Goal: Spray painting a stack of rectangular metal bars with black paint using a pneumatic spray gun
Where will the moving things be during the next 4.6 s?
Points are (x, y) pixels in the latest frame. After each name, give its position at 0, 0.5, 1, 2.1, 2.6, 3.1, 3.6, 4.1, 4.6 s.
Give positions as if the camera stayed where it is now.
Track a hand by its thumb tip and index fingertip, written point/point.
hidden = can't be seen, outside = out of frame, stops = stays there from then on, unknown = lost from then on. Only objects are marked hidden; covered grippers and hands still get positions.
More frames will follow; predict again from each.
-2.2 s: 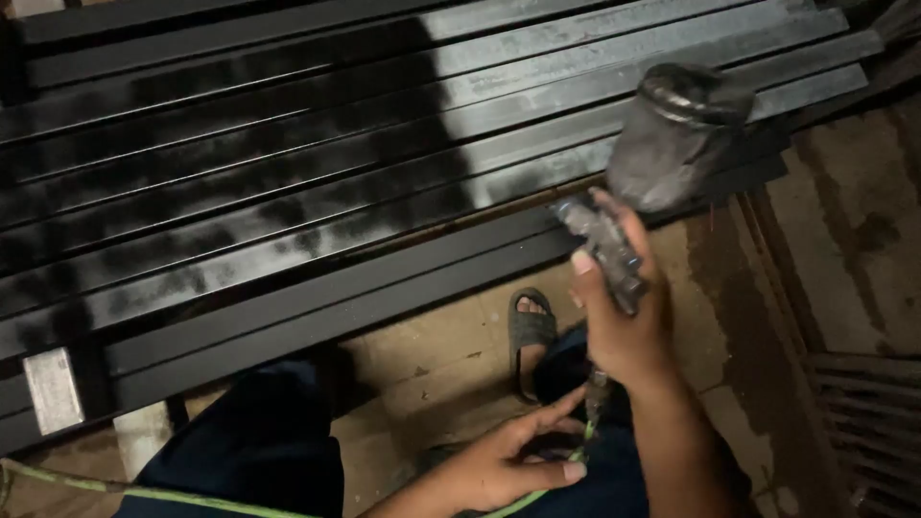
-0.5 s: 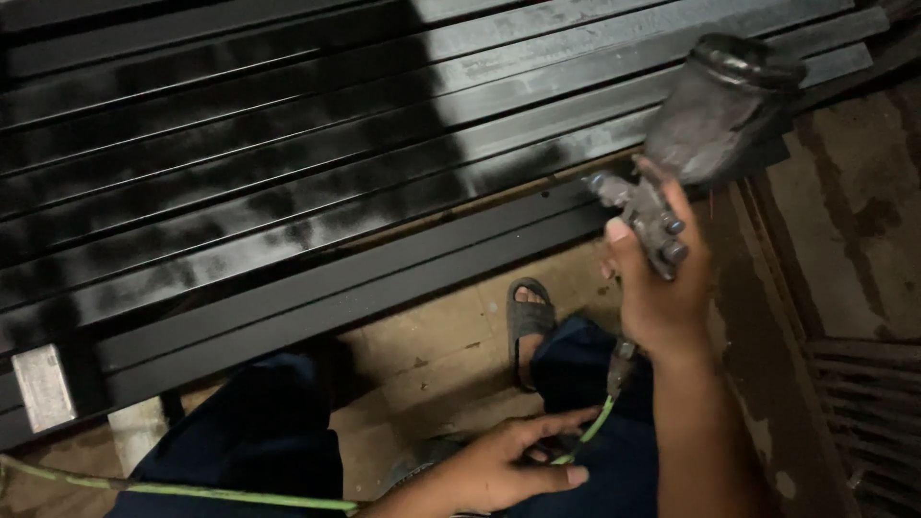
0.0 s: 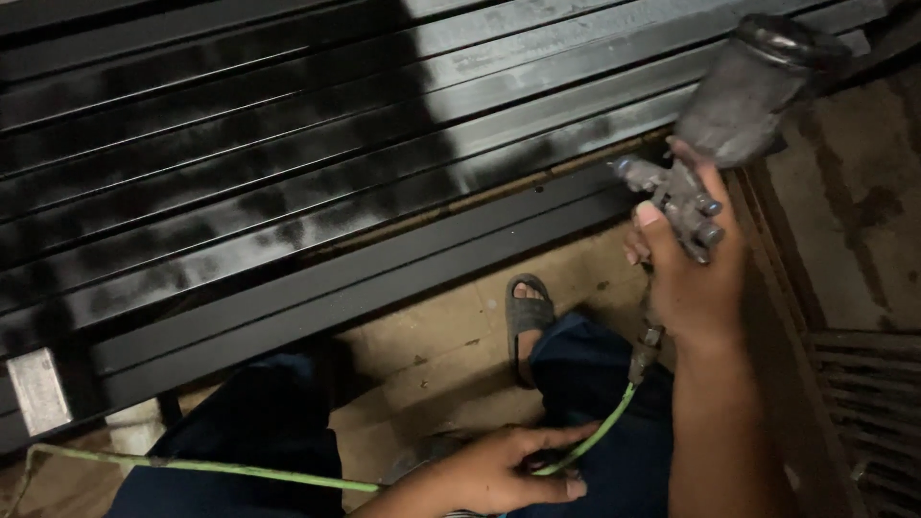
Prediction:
pneumatic spray gun with metal cup: (684, 196) (608, 215) (558, 235) (579, 216) (547, 229) (551, 219) (557, 212) (572, 204) (580, 197)
green air hose: (343, 483) (320, 497) stops
left hand: (577, 484)/(601, 427) (582, 504)/(582, 453) (571, 514)/(591, 468) (577, 509)/(583, 457) outside/(585, 483) (578, 514)/(579, 472) outside/(594, 462) (577, 512)/(574, 459) (577, 510)/(574, 457)
right hand: (646, 204)/(668, 143) (581, 231)/(593, 166) (534, 251)/(530, 188) (555, 237)/(564, 174) (521, 251)/(517, 185) (526, 241)/(529, 175) (529, 234)/(529, 167) (548, 227)/(552, 161) (550, 219)/(560, 151)

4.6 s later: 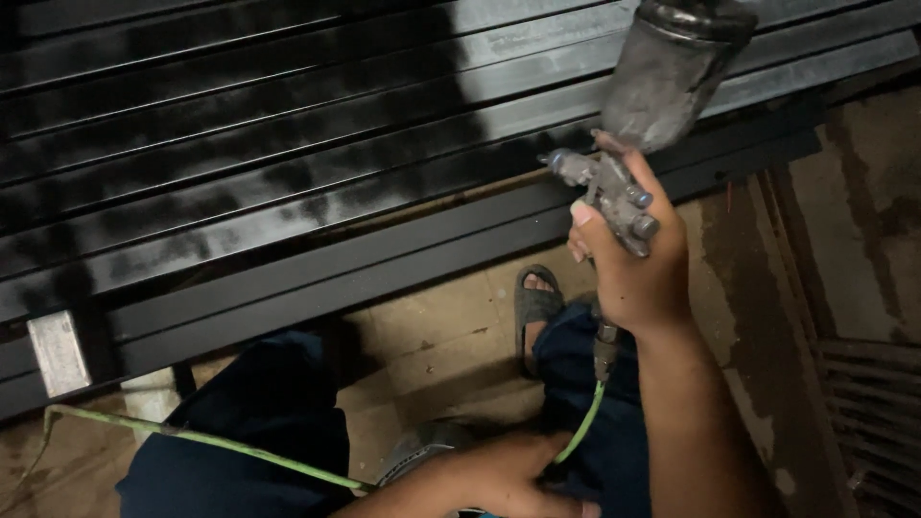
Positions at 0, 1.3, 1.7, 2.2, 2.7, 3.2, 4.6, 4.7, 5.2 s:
pneumatic spray gun with metal cup: (616, 187) (663, 175) (641, 176) (597, 195) (658, 179) (684, 195) (659, 209) (650, 209) (713, 169)
green air hose: (331, 478) (342, 467) (341, 471) (335, 472) (347, 468) (350, 467) (342, 473) (338, 475) (355, 460)
left hand: (592, 502)/(585, 450) (593, 492)/(597, 436) (591, 500)/(595, 450) (590, 512)/(592, 460) (593, 506)/(595, 443) (593, 513)/(594, 455) outside/(596, 494) outside/(599, 490) (591, 494)/(593, 427)
right hand: (583, 208)/(598, 138) (625, 191)/(651, 125) (607, 198)/(622, 129) (562, 218)/(566, 148) (629, 206)/(652, 134) (644, 215)/(662, 148) (621, 231)/(636, 164) (616, 230)/(630, 161) (678, 180)/(707, 119)

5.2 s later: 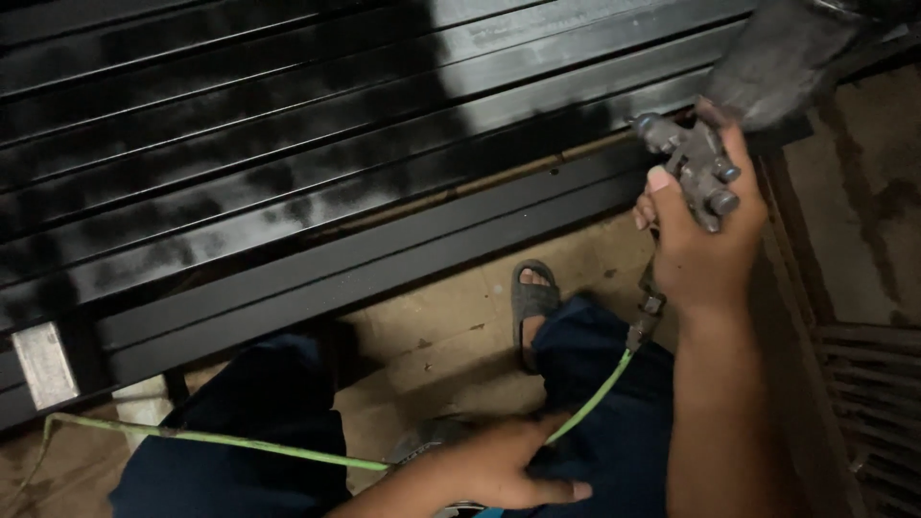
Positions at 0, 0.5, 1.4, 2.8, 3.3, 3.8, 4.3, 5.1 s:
pneumatic spray gun with metal cup: (698, 155) (688, 147) (696, 141) (689, 119) (641, 137) (633, 145) (583, 162) (606, 156)
left hand: (584, 487)/(588, 419) (587, 486)/(589, 416) (589, 483)/(598, 416) (585, 464)/(587, 394) (591, 473)/(599, 416) (586, 483)/(593, 417) (581, 496)/(596, 430) (583, 497)/(598, 425)
right hand: (663, 168)/(690, 104) (650, 159)/(677, 93) (659, 156)/(687, 89) (652, 136)/(682, 67) (605, 155)/(617, 88) (602, 166)/(617, 97) (554, 186)/(556, 119) (579, 180)/(586, 111)

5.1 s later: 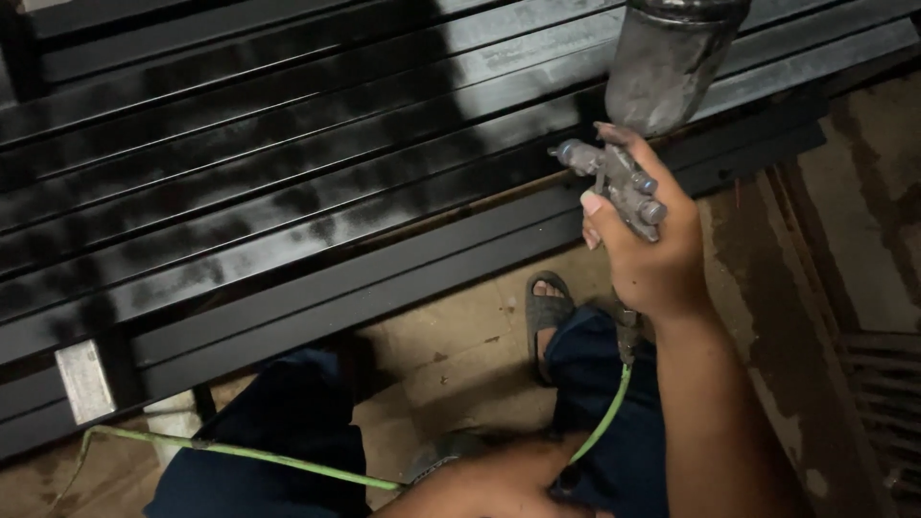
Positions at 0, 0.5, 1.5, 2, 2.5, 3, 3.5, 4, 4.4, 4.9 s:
pneumatic spray gun with metal cup: (619, 173) (652, 160) (593, 180) (577, 184) (616, 172) (655, 158) (645, 160) (642, 158) (661, 141) (644, 141)
left hand: (605, 512)/(618, 439) (607, 510)/(613, 432) (604, 516)/(604, 438) outside/(604, 441) (604, 517)/(607, 438) (602, 513)/(613, 431) (605, 513)/(604, 431) (605, 509)/(607, 430) (604, 501)/(606, 425) (603, 506)/(597, 420)
right hand: (593, 196)/(598, 130) (624, 182)/(641, 118) (567, 203)/(567, 138) (548, 210)/(546, 145) (583, 194)/(590, 129) (621, 179)/(637, 115) (612, 182)/(621, 116) (610, 180)/(621, 112) (628, 163)/(647, 96) (611, 162)/(624, 96)

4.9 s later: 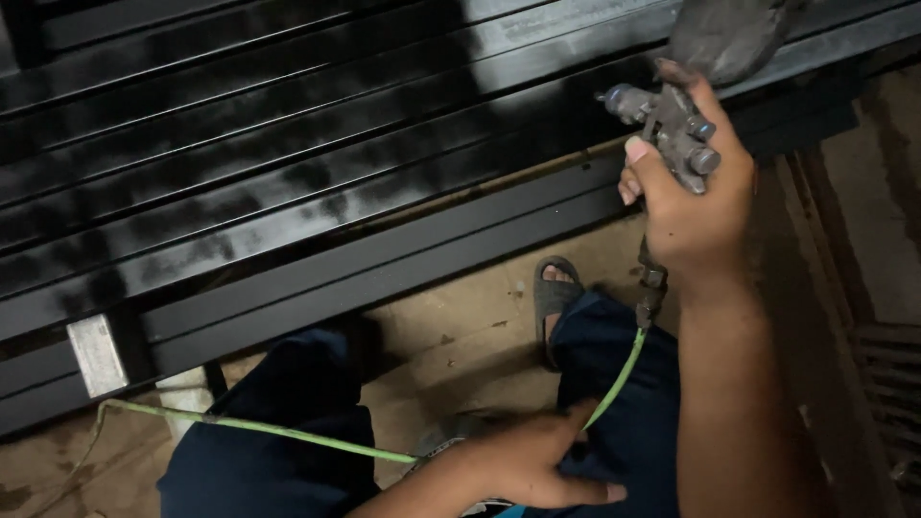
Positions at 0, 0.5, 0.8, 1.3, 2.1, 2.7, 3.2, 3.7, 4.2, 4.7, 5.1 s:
pneumatic spray gun with metal cup: (673, 118) (632, 130) (600, 134) (598, 131) (635, 124) (645, 120) (746, 127) (740, 148) (720, 140) (723, 140) (660, 160)
green air hose: (377, 453) (370, 456) (365, 460) (360, 463) (370, 457) (368, 457) (416, 418) (423, 412) (421, 422) (422, 425) (412, 434)
left hand: (618, 493)/(610, 407) (616, 502)/(616, 422) (613, 508)/(600, 402) (611, 505)/(603, 416) (612, 500)/(606, 413) (612, 493)/(592, 405) (587, 405)/(587, 388) (583, 416)/(585, 408) (591, 444)/(569, 418) (592, 452)/(578, 409) (592, 462)/(575, 433)
right hand: (637, 140)/(654, 69) (596, 153)/(602, 81) (567, 161)/(567, 89) (564, 159)/(568, 85) (596, 149)/(610, 73) (616, 143)/(636, 72) (732, 132)/(755, 84) (709, 152)/(728, 98) (684, 152)/(719, 93) (689, 157)/(716, 94) (631, 176)/(635, 111)

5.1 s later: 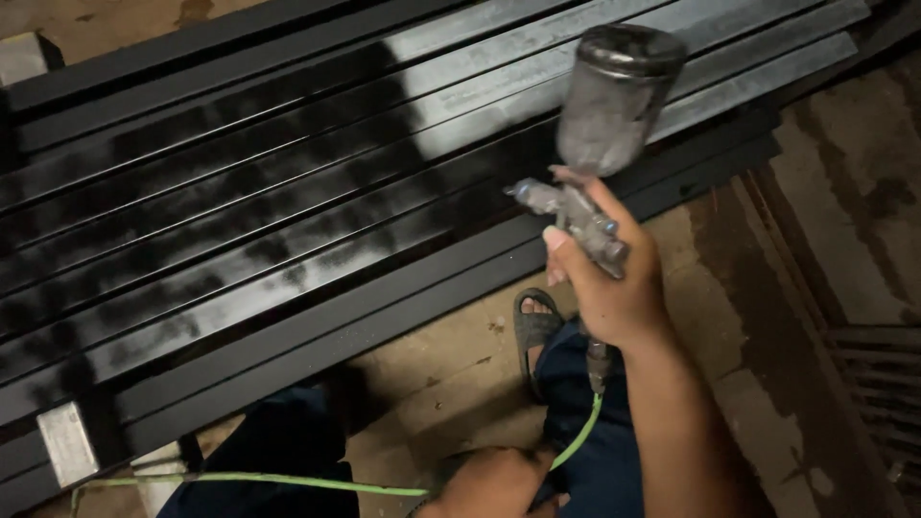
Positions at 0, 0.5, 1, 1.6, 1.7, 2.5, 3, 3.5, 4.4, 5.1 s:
pneumatic spray gun with metal cup: (580, 216) (565, 203) (548, 211) (519, 194) (518, 191) (618, 150) (609, 156) (632, 129) (617, 135) (614, 126)
green air hose: (386, 491) (380, 492) (378, 494) (371, 497) (369, 497) (388, 479) (393, 473) (393, 465) (394, 451) (393, 453)
left hand: (563, 504)/(548, 473) (561, 502)/(537, 474) (563, 509)/(541, 480) (554, 495)/(529, 470) (554, 495)/(531, 469) (555, 472)/(532, 444) (556, 480)/(539, 451) (553, 460)/(531, 435) (539, 454)/(525, 435) (542, 455)/(522, 435)
right hand: (556, 232)/(554, 174) (545, 223)/(550, 160) (529, 231)/(525, 174) (495, 216)/(488, 157) (495, 212)/(486, 153) (588, 169)/(607, 108) (578, 176)/(587, 113) (599, 143)/(621, 84) (589, 156)/(591, 93) (583, 150)/(590, 87)

